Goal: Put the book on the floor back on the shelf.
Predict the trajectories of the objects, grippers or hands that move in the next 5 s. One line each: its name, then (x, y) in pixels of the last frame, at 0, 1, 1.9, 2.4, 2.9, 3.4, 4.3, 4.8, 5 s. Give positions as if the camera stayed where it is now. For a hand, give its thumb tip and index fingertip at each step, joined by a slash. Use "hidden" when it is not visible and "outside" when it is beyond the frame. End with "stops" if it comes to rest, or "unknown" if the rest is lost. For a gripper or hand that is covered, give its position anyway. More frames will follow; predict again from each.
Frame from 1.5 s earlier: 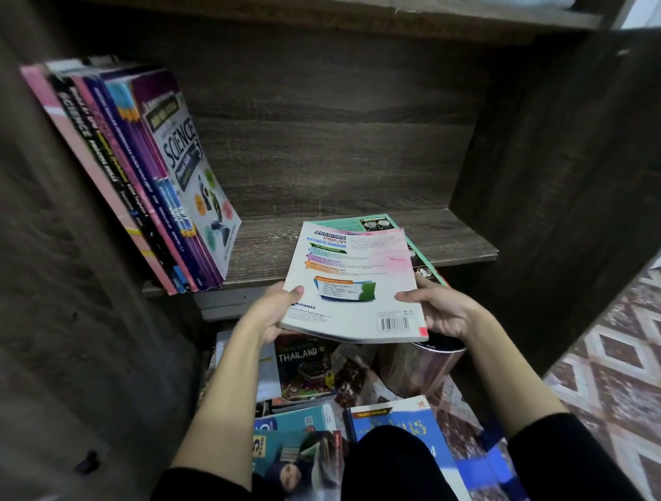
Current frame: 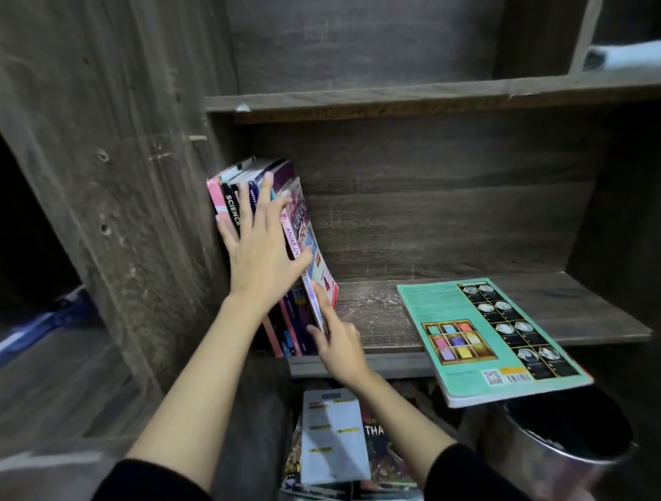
mint green OMG workbook: (483, 336) (483, 336) (483, 336) (484, 338) (498, 350) (489, 350) (347, 254) (317, 260) (319, 265)
left hand: (308, 247)/(285, 194) (298, 263)/(280, 198) (310, 261)/(294, 206) (433, 358)/(432, 377) (439, 343)/(444, 354) (428, 370)/(425, 355) (343, 213)/(285, 149) (327, 267)/(291, 204) (328, 278)/(297, 200)
right hand: (310, 324)/(331, 279) (332, 352)/(318, 301) (371, 328)/(365, 307) (512, 351)/(547, 343) (517, 363)/(527, 366) (532, 379)/(507, 360) (357, 337)/(350, 274) (324, 347)/(328, 291) (318, 366)/(321, 299)

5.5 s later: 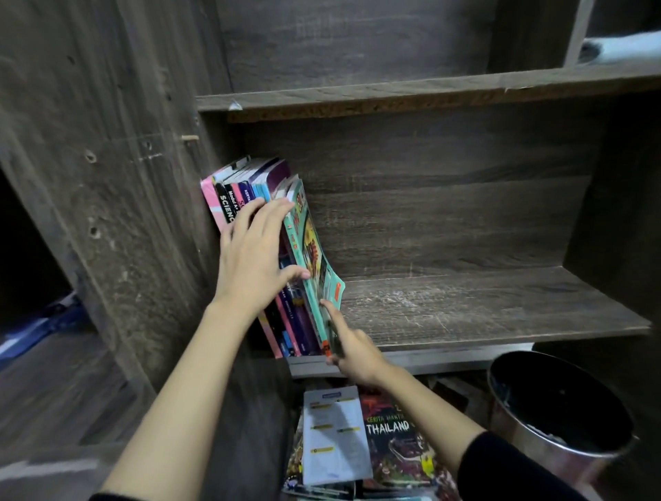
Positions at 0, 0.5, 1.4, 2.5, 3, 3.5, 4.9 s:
blue and white Fokus Fizik book: outside outside outside outside outside outside (463, 292)
left hand: (309, 271)/(288, 197) (307, 263)/(285, 199) (389, 332)/(388, 300) outside outside outside (385, 311)/(376, 318)
right hand: (330, 356)/(321, 294) (330, 350)/(320, 286) (430, 362)/(425, 342) outside outside outside (476, 271)/(477, 283)

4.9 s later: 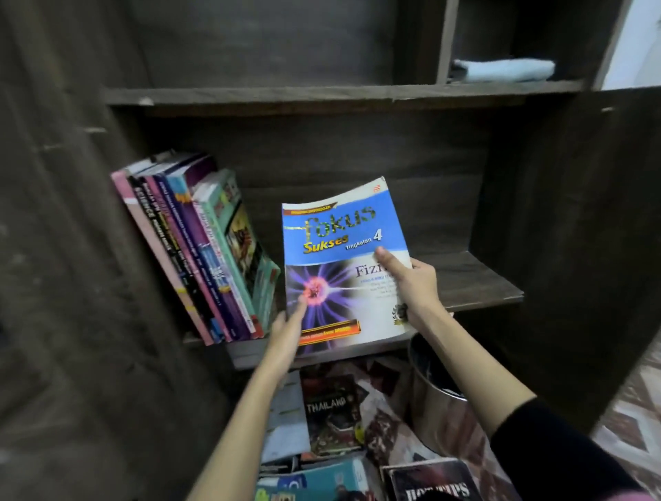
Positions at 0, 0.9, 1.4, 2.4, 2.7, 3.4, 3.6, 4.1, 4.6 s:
blue and white Fokus Fizik book: (346, 267) (341, 315) (333, 281) (402, 365) (393, 356) (412, 306) stops
blue and white Fokus book with yellow-green picture: hidden hidden (330, 293) (415, 304) (410, 298) (402, 300) (396, 304) (378, 286) (303, 224)
left hand: (303, 293)/(300, 302) (303, 324)/(303, 344) (297, 285)/(323, 289) (383, 323)/(390, 329) (378, 333)/(389, 331) (374, 316)/(384, 326) (353, 310)/(360, 319) (326, 306)/(336, 309) (272, 220)/(252, 200)
right hand: (375, 253)/(376, 264) (376, 304)/(405, 301) (366, 314)/(365, 277) (431, 325)/(439, 325) (423, 317)/(424, 328) (420, 314)/(464, 302) (437, 299)/(467, 301) (409, 287)/(399, 281) (313, 272)/(322, 241)

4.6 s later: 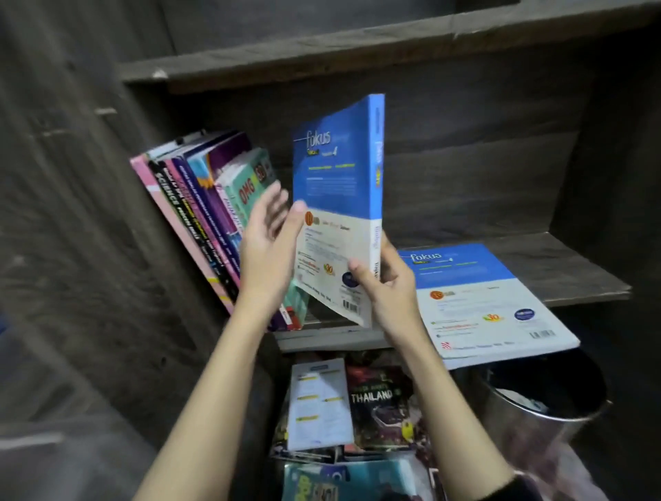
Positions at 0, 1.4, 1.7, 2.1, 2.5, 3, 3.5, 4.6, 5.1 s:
blue and white Fokus Fizik book: (477, 302) (477, 302) (477, 302) (477, 302) (477, 302) (477, 302) (467, 302) (459, 277) (346, 206)
blue and white Fokus book with yellow-green picture: (339, 207) (279, 242) (280, 241) (280, 240) (281, 240) (279, 230) stops
left hand: (301, 204)/(280, 181) (270, 237)/(239, 176) (268, 230)/(236, 173) (267, 227)/(239, 172) (268, 227)/(240, 170) (370, 266)/(368, 259) (443, 320)/(435, 333) (417, 306)/(418, 299) (366, 185)/(294, 143)
right hand: (351, 262)/(362, 227) (302, 326)/(303, 294) (308, 318)/(309, 291) (305, 311)/(306, 286) (304, 313)/(309, 288) (456, 285)/(455, 274) (518, 316)/(545, 329) (500, 311)/(493, 291) (369, 275)/(376, 242)

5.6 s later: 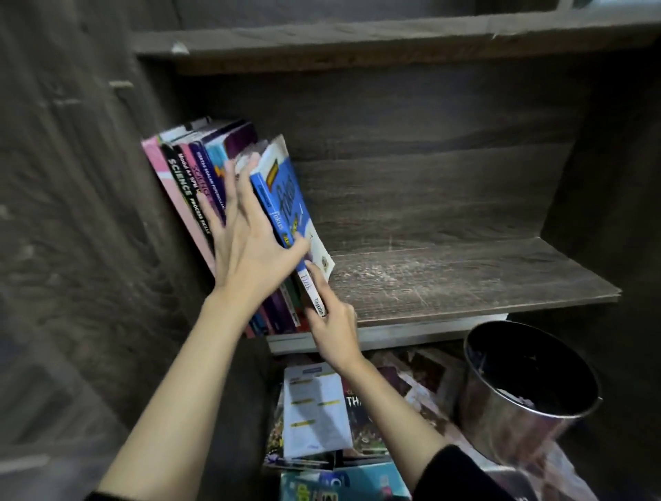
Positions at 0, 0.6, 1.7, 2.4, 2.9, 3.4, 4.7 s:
blue and white Fokus Fizik book: (292, 222) (302, 243) (305, 235) (323, 309) stops
bundle of teal and green workbooks: (341, 483) (341, 483) (341, 483) (341, 483) (341, 483) (341, 483) outside
left hand: (301, 234)/(238, 157) (305, 238)/(273, 157) (287, 219)/(262, 164) (309, 333)/(305, 309) (339, 419)/(330, 400) outside/(345, 463) outside/(279, 485)
right hand: (310, 312)/(305, 256) (319, 340)/(317, 298) (321, 313)/(324, 289) (380, 352)/(372, 331) (398, 440)/(417, 447) outside/(361, 462) outside/(426, 487)

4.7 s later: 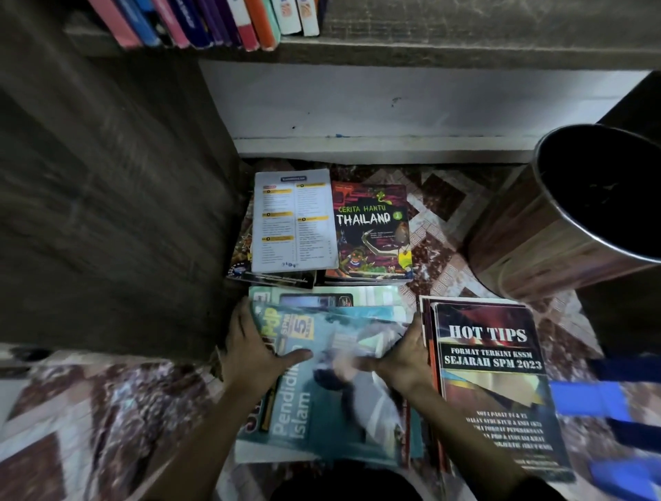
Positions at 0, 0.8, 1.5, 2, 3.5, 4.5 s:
bundle of teal and green workbooks: (325, 380) (323, 388) (334, 393) (376, 393) hidden hidden
left hand: (313, 348)/(245, 299) (305, 351)/(249, 330) (317, 343)/(265, 331) (302, 319)/(275, 287) (620, 24)/(546, 82) outside
right hand: (347, 362)/(417, 313) (377, 341)/(402, 341) (375, 367)/(388, 338) (414, 329)/(421, 301) outside unknown

